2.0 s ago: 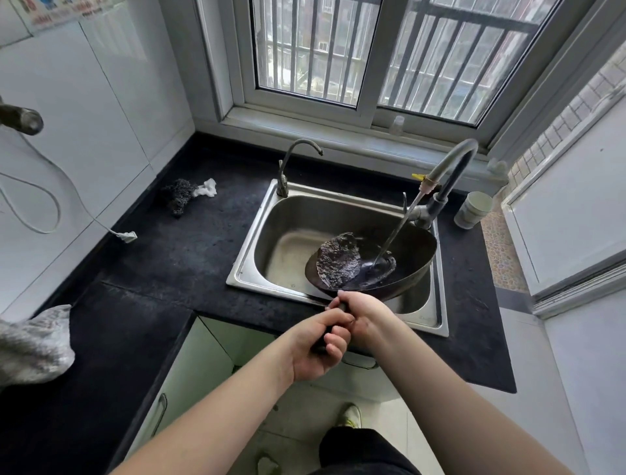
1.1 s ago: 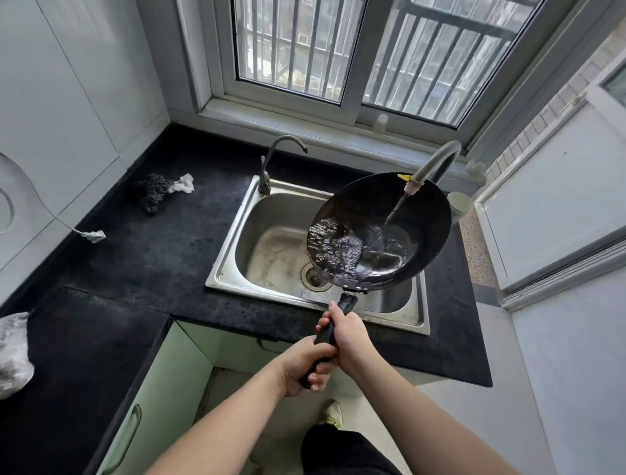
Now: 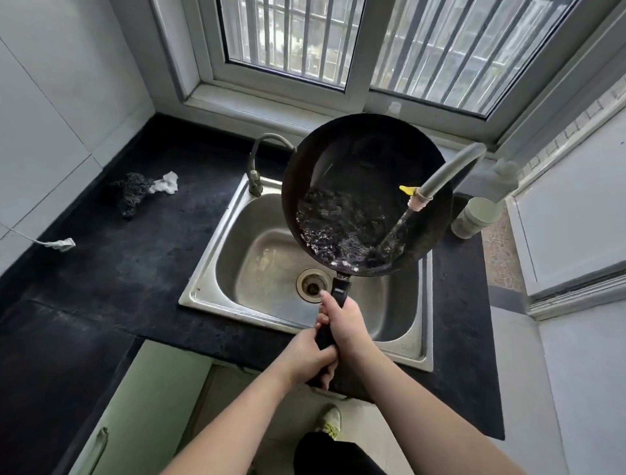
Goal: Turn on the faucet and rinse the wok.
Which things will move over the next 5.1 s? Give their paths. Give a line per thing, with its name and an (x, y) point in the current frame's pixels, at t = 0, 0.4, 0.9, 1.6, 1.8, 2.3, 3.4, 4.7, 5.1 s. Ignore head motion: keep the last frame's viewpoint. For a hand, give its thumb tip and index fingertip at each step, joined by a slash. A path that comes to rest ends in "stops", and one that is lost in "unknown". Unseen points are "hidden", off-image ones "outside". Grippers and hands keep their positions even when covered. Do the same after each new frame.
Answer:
black wok with handle: (366, 195) (368, 183) (368, 176) (364, 188) (356, 201) (313, 256) (328, 239) (344, 247) (335, 285)
left hand: (333, 352)/(330, 359) (344, 339)/(343, 344) (345, 328)/(342, 331) (336, 342)/(335, 350) (333, 353)/(329, 363) (291, 397)/(290, 409) (323, 379)/(316, 394) (352, 379)/(352, 393) (337, 390)/(335, 395)
right hand: (320, 293)/(325, 304) (329, 286)/(336, 295) (328, 279)/(335, 288) (323, 287)/(328, 296) (319, 295)/(321, 307) (280, 331)/(287, 342) (296, 316)/(312, 335) (318, 323)/(332, 329) (304, 335)/(318, 346)

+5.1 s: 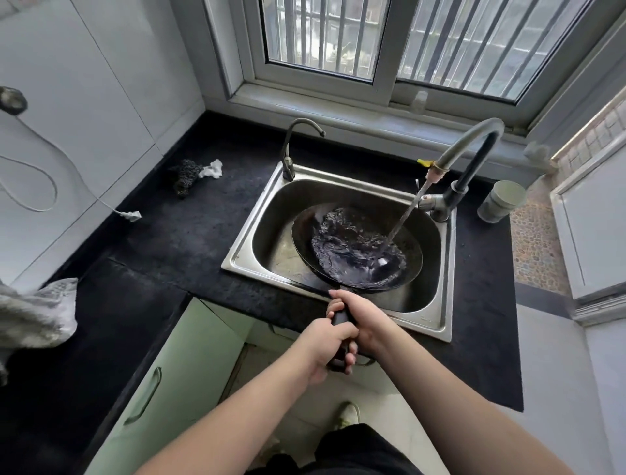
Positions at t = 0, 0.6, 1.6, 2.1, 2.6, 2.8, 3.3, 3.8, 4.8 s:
black wok with handle: (356, 247) (336, 249) (345, 221) (365, 237) (388, 256) (391, 253) (363, 258) (378, 240) (411, 235)
left hand: (354, 335)/(352, 337) (336, 330)/(340, 312) (277, 262)/(280, 252) unknown
right hand: (327, 293)/(339, 300) (316, 284)/(329, 298) (283, 236)/(274, 245) unknown

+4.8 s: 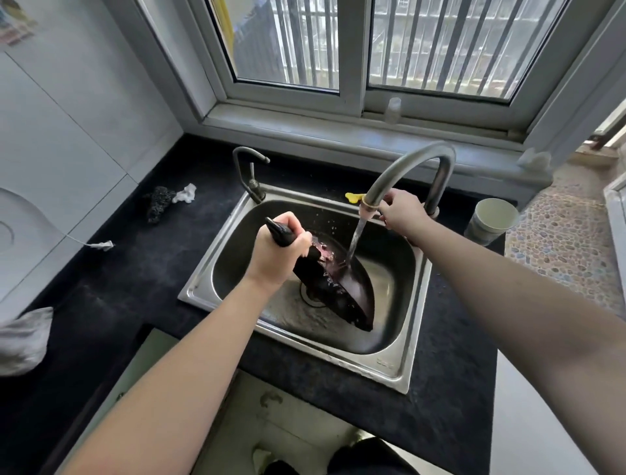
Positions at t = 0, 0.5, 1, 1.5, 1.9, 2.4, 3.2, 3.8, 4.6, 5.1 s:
black wok with handle: (335, 281) (315, 272) (322, 272) (329, 278) (333, 279) (338, 274) (324, 267) (297, 263) (323, 282) (324, 281)
left hand: (305, 239)/(298, 244) (259, 234)/(250, 235) (277, 240)/(269, 239) (300, 255)/(286, 255) (300, 227)/(286, 226) (306, 197)/(302, 199) (317, 173)/(313, 184) (316, 174)/(303, 196) (340, 205)/(334, 219) (344, 209)/(337, 219)

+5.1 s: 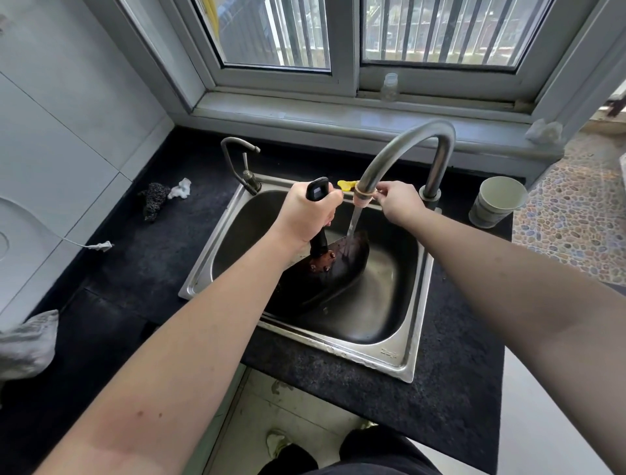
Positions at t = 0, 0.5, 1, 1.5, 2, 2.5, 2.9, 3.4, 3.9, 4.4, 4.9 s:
black wok with handle: (319, 275) (318, 282) (323, 283) (304, 281) (289, 270) (301, 274) (311, 267) (301, 263) (296, 266) (297, 276) (310, 280)
left hand: (337, 198)/(329, 210) (338, 206)/(329, 214) (346, 208)/(337, 219) (318, 205)/(300, 216) (259, 179)/(248, 185) (262, 184)/(256, 198) (265, 178)/(257, 184) (233, 174)/(227, 178) (217, 180)/(208, 186) (222, 188)/(213, 196) (249, 190)/(246, 193)

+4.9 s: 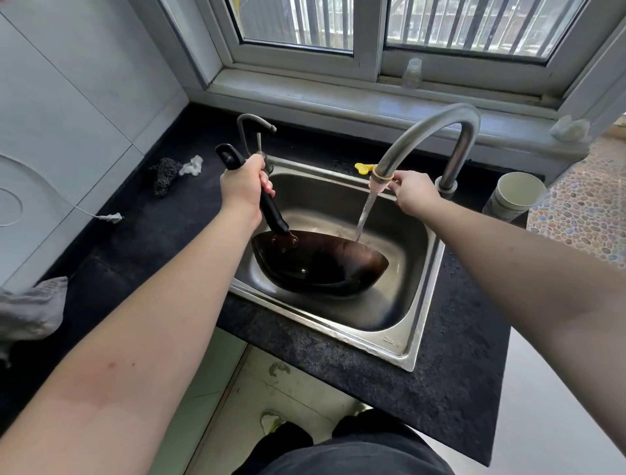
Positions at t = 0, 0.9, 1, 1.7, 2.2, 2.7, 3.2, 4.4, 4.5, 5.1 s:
black wok with handle: (319, 262) (309, 285) (309, 284) (301, 278) (278, 286) (277, 286) (292, 269) (292, 262) (291, 259) (253, 240)
left hand: (264, 168)/(261, 171) (262, 213)/(255, 227) (256, 223)/(250, 237) (276, 320)/(272, 323) (251, 317)/(267, 305) (273, 319)/(268, 334) (268, 351)/(264, 362) (276, 348)/(272, 349) (274, 345)/(270, 346) (229, 310)/(224, 317)
right hand: (390, 181)/(387, 188) (391, 181)/(387, 185) (392, 181)/(388, 185) (398, 220)/(399, 202) (339, 290)/(330, 285) (292, 308)/(280, 323) (269, 322)/(267, 339) (265, 312)/(262, 333) (262, 311)/(255, 330) (229, 283)/(225, 300)

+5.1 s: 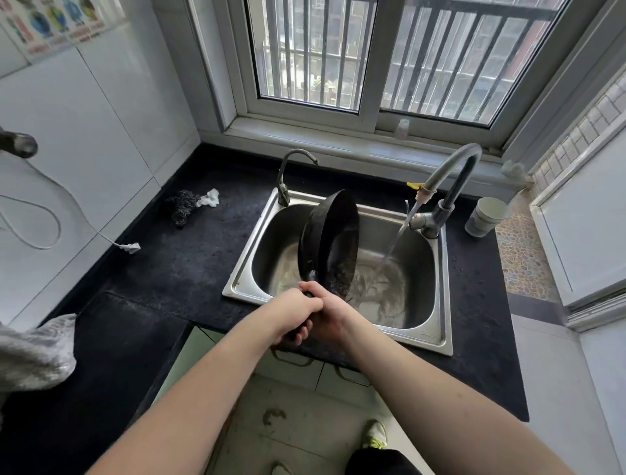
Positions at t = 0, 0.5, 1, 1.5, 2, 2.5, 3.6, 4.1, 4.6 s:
black wok with handle: (330, 245) (336, 266) (348, 287) (350, 305) (350, 305) (359, 299) (415, 295) (428, 285) (400, 279)
left hand: (316, 307)/(316, 312) (298, 306)/(290, 314) (326, 322)/(319, 325) (361, 367)/(365, 375) (366, 399)/(365, 399) (390, 426)/(391, 430) (437, 439)/(436, 435) (437, 437)/(439, 432) (404, 424)/(404, 425)
right hand: (299, 289)/(301, 303) (291, 289)/(270, 295) (315, 308)/(295, 312) (338, 332)/(334, 342) (341, 346)/(346, 352) (351, 369)/(358, 373) (389, 362)/(401, 380) (398, 359)/(412, 377) (371, 350)/(385, 362)

